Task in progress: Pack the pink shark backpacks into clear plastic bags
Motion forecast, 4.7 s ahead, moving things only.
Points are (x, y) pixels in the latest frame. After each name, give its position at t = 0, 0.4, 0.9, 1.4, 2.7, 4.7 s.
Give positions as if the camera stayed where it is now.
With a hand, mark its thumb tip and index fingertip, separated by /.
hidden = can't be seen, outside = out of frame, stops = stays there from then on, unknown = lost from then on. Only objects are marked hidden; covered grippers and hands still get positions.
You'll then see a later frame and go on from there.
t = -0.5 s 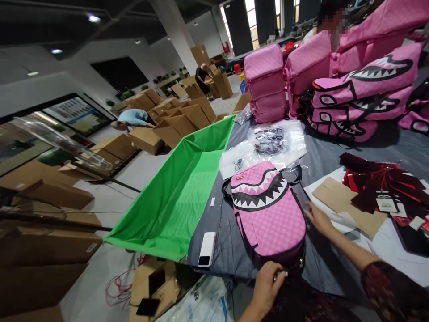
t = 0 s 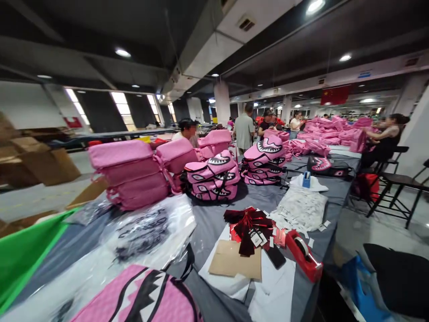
pink shark backpack: (144, 300) (86, 314) outside outside outside outside

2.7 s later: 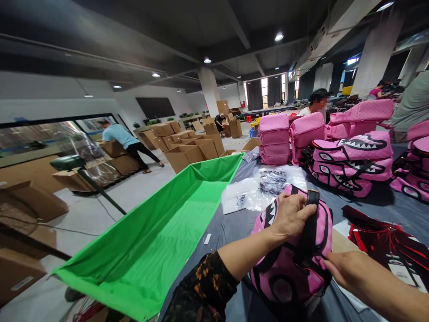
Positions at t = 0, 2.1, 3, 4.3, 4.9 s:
pink shark backpack: (292, 246) (282, 237) (282, 237) (282, 237) (273, 227)
translucent handle wrapping sheet: hidden hidden (294, 260) (256, 233) (281, 242)
left hand: (315, 204)/(305, 210) outside (252, 234)/(259, 229) (266, 201)/(261, 200) (274, 257)/(264, 238)

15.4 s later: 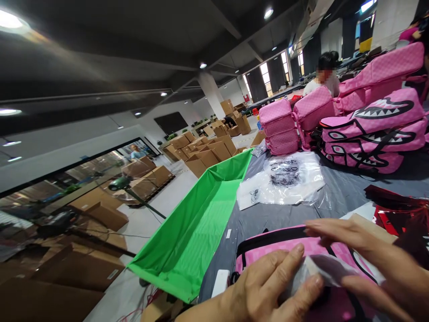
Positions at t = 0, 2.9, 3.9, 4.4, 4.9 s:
pink shark backpack: (288, 255) hidden (269, 273) (272, 285) (271, 287)
translucent handle wrapping sheet: (318, 273) hidden (258, 232) (264, 233) (262, 229)

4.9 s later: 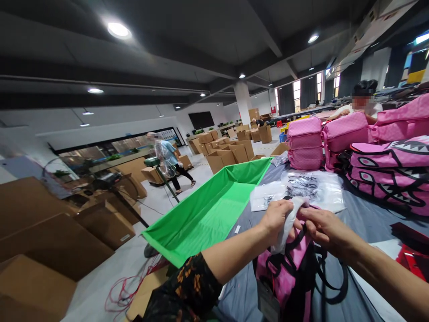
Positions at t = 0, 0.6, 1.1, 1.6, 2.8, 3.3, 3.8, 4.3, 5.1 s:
pink shark backpack: (287, 273) (289, 258) (301, 243) (302, 232) stops
translucent handle wrapping sheet: (290, 219) (280, 214) (286, 196) (293, 208) stops
translucent wrapping sheet: hidden hidden outside outside outside outside outside (334, 307) (306, 267)
black and red hang tag: hidden hidden (307, 290) (307, 290) (307, 290) (323, 293) (287, 284) (282, 274) (282, 274)
left hand: (298, 203)/(299, 215) (277, 215)/(275, 204) (289, 208)/(274, 198) (318, 302)/(331, 298) outside (301, 276)/(296, 284) (280, 244)/(279, 247) (298, 275)/(302, 273) (285, 238)/(280, 240)
right hand: (297, 208)/(306, 223) (319, 263)/(311, 255) outside outside outside unknown

